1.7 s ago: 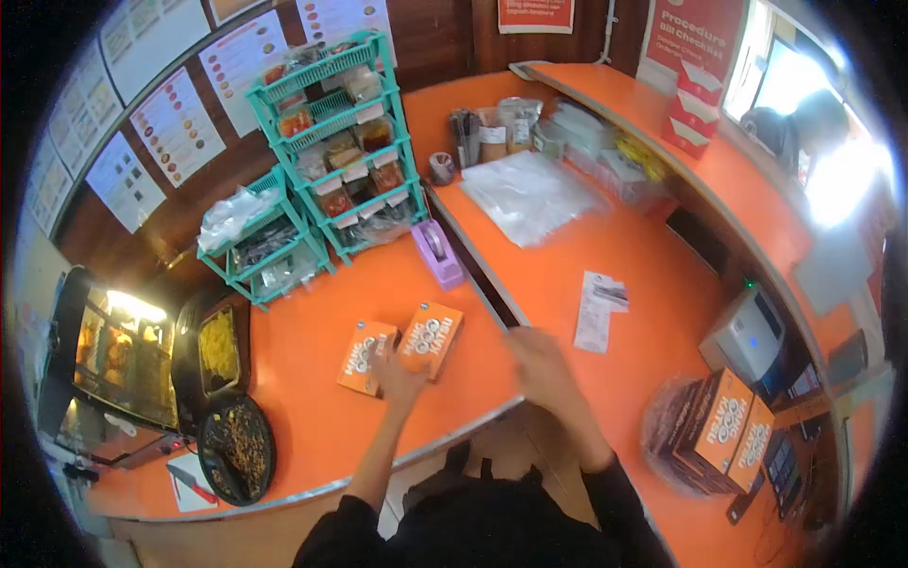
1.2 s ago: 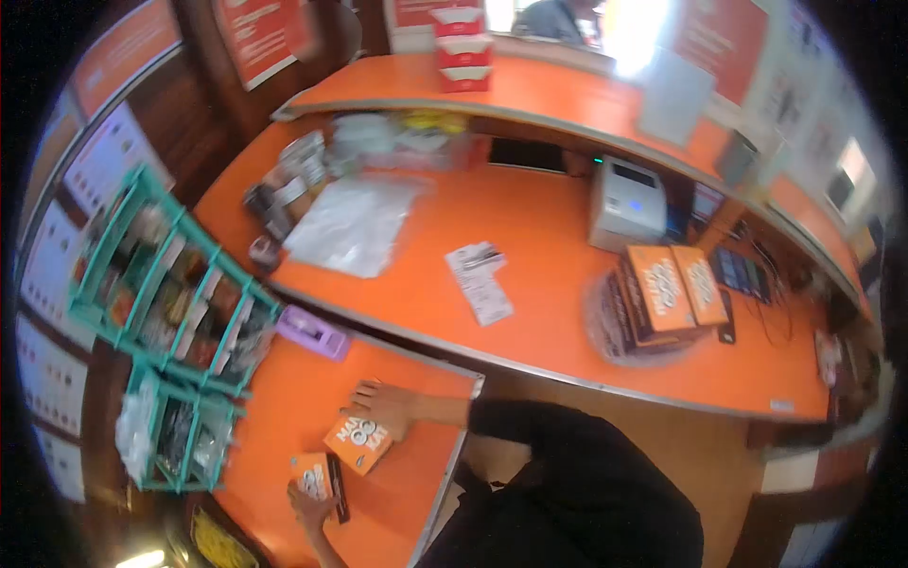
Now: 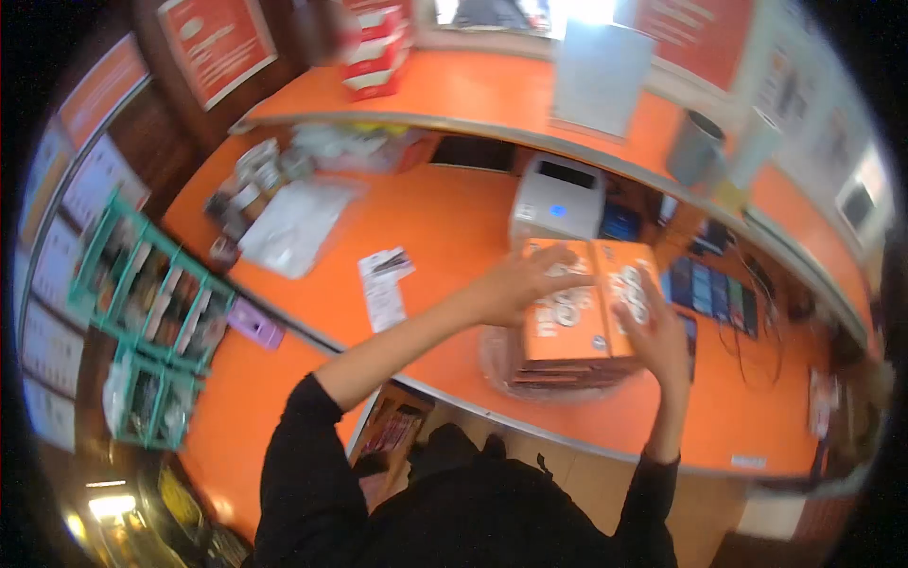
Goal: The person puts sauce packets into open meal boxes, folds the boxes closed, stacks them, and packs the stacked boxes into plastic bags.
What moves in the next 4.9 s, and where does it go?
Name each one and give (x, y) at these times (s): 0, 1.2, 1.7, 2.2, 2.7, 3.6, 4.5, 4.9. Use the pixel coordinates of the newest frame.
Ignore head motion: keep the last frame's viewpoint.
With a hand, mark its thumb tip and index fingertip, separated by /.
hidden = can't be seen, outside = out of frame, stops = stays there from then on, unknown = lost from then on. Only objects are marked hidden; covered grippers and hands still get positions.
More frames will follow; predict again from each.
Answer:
stack of clear plastic gloves: (116, 395) (109, 404) (82, 402) (175, 459) (208, 485) (205, 504) (187, 495) (188, 492)
bunch of clear plastic gloves: hidden hidden hidden hidden (171, 394) (179, 456) (165, 454) (148, 392)
left hand: (543, 306)/(590, 281) (245, 531)/(242, 529) (172, 476)/(173, 469) (169, 467)/(181, 455) (205, 502)/(207, 488) (208, 519)/(208, 501) (202, 513)/(203, 495) (199, 513)/(201, 493)
right hand: (619, 309)/(644, 266) (103, 404)/(100, 396) (85, 402)/(84, 401) (160, 440)/(146, 439) (163, 375)/(160, 370) (165, 435)/(167, 431) (169, 454)/(164, 442) (160, 402)/(152, 388)

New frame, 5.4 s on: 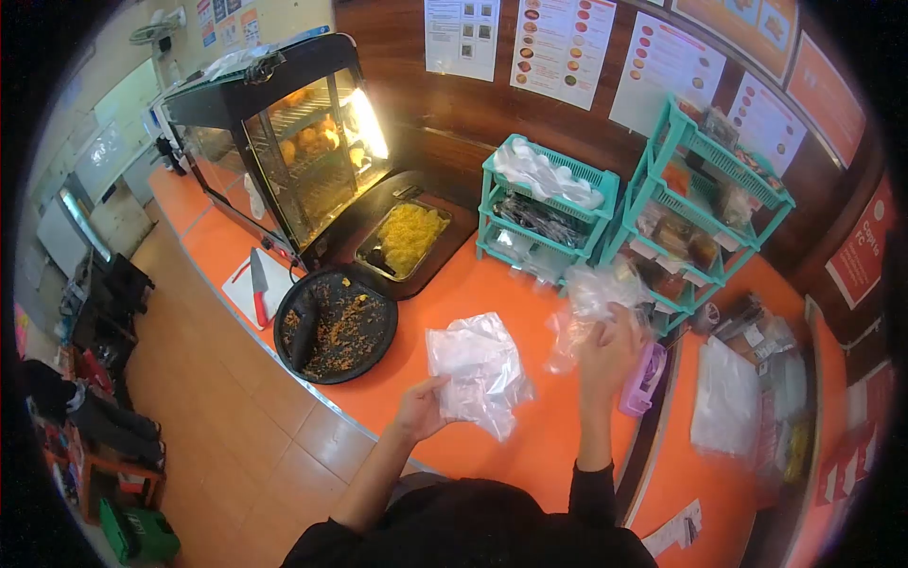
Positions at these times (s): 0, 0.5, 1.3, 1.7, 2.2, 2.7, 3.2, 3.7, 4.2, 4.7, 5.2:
stack of clear plastic gloves: (478, 372) (485, 370) (469, 361) (489, 348) (478, 331) (525, 169) (565, 189) stops
bunch of clear plastic gloves: (596, 310) (522, 322) (552, 330) (533, 284) (551, 309) (642, 423) hidden outside outside outside outside
left hand: (443, 375)/(469, 370) (453, 370)/(480, 366) (441, 358)/(466, 353) (464, 332)/(488, 333) (457, 310)/(477, 315) (513, 164)/(514, 148) (671, 566)/(720, 561) outside outside outside outside
right hand: (585, 326)/(599, 315) (523, 342)/(541, 329) (577, 323)/(586, 309) (534, 311)/(547, 299) (561, 309)/(577, 300) (650, 438)/(664, 436) unknown

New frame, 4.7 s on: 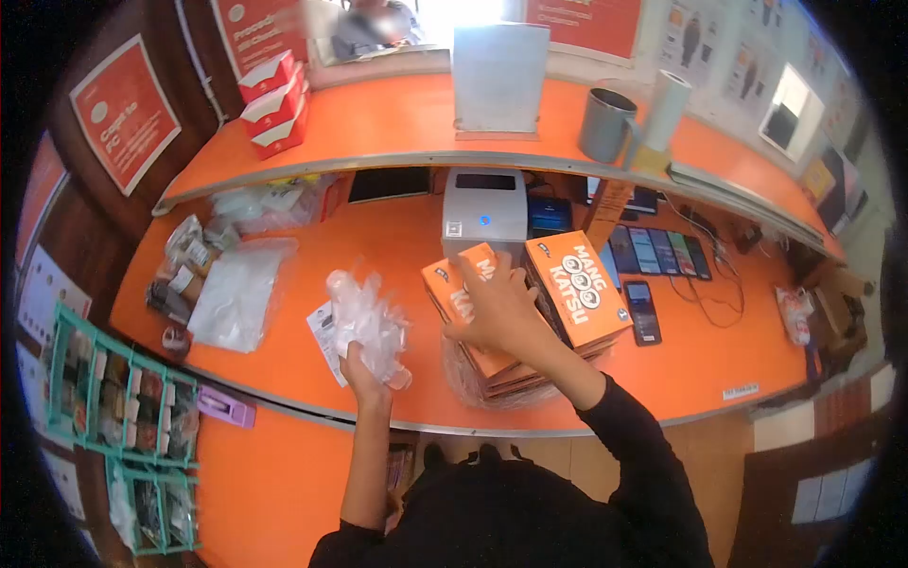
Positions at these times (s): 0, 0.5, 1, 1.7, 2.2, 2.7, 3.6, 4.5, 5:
orange Mang Katsu meal box: (475, 305) (549, 285) (498, 293) (507, 310) stops
clear plastic carrier bag: (490, 392) (490, 392) (490, 392) (490, 392) (555, 386) (568, 379) (558, 370) (550, 372) (569, 349)
bunch of clear plastic gloves: (365, 327) (502, 305) hidden hidden hidden hidden hidden hidden hidden
left hand: (363, 341)/(357, 322) (518, 356)/(498, 307) (497, 387)/(452, 304) (497, 394)/(460, 295) (457, 405)/(456, 389) (473, 412)/(468, 404) (452, 360)/(443, 354) (453, 329)/(439, 318) (449, 314)/(460, 253)
right hand: (459, 332)/(465, 260) (533, 289)/(566, 214) (466, 317)/(483, 265) (581, 296)/(602, 278) (610, 350)/(608, 338) (621, 356)/(614, 357) (621, 296)/(619, 303) (581, 290)/(564, 268) (608, 251)/(584, 228)

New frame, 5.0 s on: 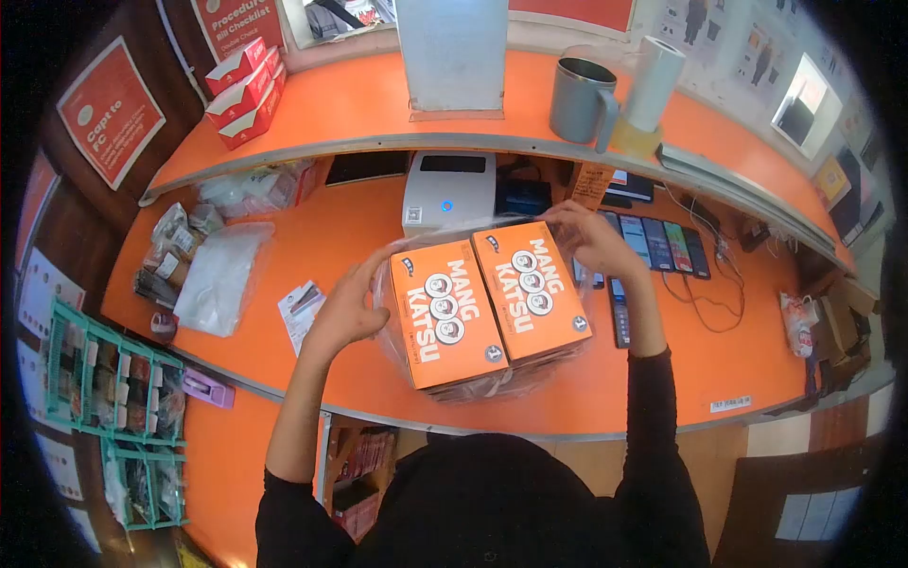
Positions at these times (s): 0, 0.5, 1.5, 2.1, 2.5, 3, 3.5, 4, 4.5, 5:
orange Mang Katsu meal box: (447, 312) (447, 312) (435, 312) (431, 349) (296, 421) (287, 427) stops
orange Mang Katsu meal box: (531, 288) (531, 288) (524, 291) (511, 274) (356, 383) (314, 376) stops
clear plastic carrier bag: (480, 376) (491, 365) (462, 317) (476, 302) (316, 401) (285, 408) (302, 399) (310, 405) stops
left hand: (382, 315)/(396, 250) (384, 383)/(380, 342) (244, 233)/(312, 224) (479, 179)/(428, 193) (316, 357)/(286, 358) (263, 378)/(256, 381) (244, 390)/(235, 387) (254, 385)/(272, 388) (271, 406)/(263, 391) (278, 411)/(262, 410)
right hand: (574, 248)/(546, 220) (614, 317)/(615, 284) (613, 166)/(574, 168) (540, 126)/(491, 148) (255, 346)/(267, 365) (203, 396)/(215, 388) (275, 363)/(275, 362) (290, 405)/(281, 398) (281, 380)/(267, 372) (269, 390)/(275, 385)

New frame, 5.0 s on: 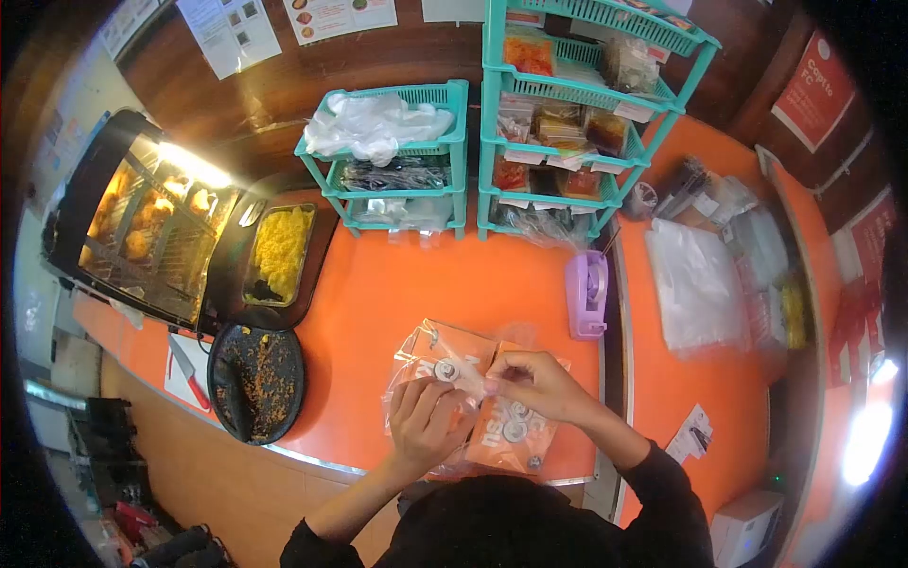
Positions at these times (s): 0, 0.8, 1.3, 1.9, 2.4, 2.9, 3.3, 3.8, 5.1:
clear plastic carrier bag: (475, 398) (477, 395) (479, 398) (497, 394) (494, 390) (486, 398) (481, 401) (480, 400) (511, 415)
thin red cable tie: hidden hidden hidden hidden hidden (590, 345) (521, 382) (529, 379) hidden
left hand: (467, 407)/(461, 395) (450, 404)/(445, 388) (478, 401)/(477, 398) (495, 387)/(499, 396) (490, 406)/(501, 393) (481, 394)/(493, 388) (472, 397)/(485, 383) (466, 384)/(483, 374) (470, 399)/(472, 393)
right hand: (489, 388)/(496, 386) (522, 392)/(511, 379) (496, 397)/(492, 389) (660, 222)/(659, 219) (647, 186)/(648, 183) (605, 330)/(607, 323) (543, 365)/(543, 361) (558, 359)/(558, 355) (523, 398)/(525, 391)

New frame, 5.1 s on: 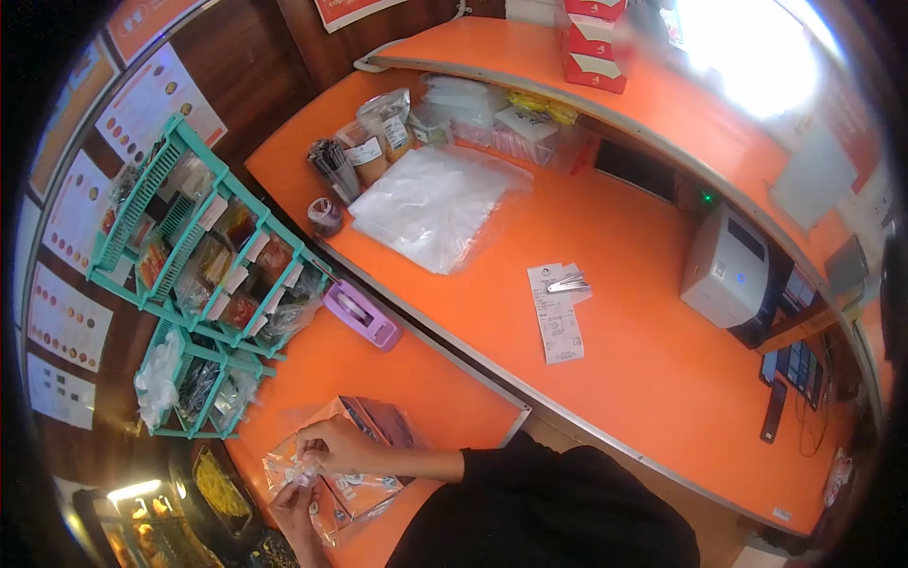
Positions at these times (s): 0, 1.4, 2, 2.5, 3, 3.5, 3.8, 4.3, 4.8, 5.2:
clear plastic carrier bag: hidden hidden hidden (439, 202) (447, 182) (464, 419) (412, 567) outside outside (524, 527)
left hand: (305, 484)/(306, 479) (286, 468)/(286, 464) (303, 469)/(300, 465) (297, 364)/(294, 353) (448, 343)/(450, 333) (407, 460)/(432, 415) outside/(380, 551) outside outside (534, 552)/(512, 547)
right hand: (312, 460)/(309, 455) (296, 458)/(290, 454) (296, 445)/(299, 441) (477, 222)/(472, 214) (442, 141)/(444, 142) (472, 475)/(468, 464) (404, 462)/(383, 463) outside outside/(551, 566) (538, 497)/(541, 491)

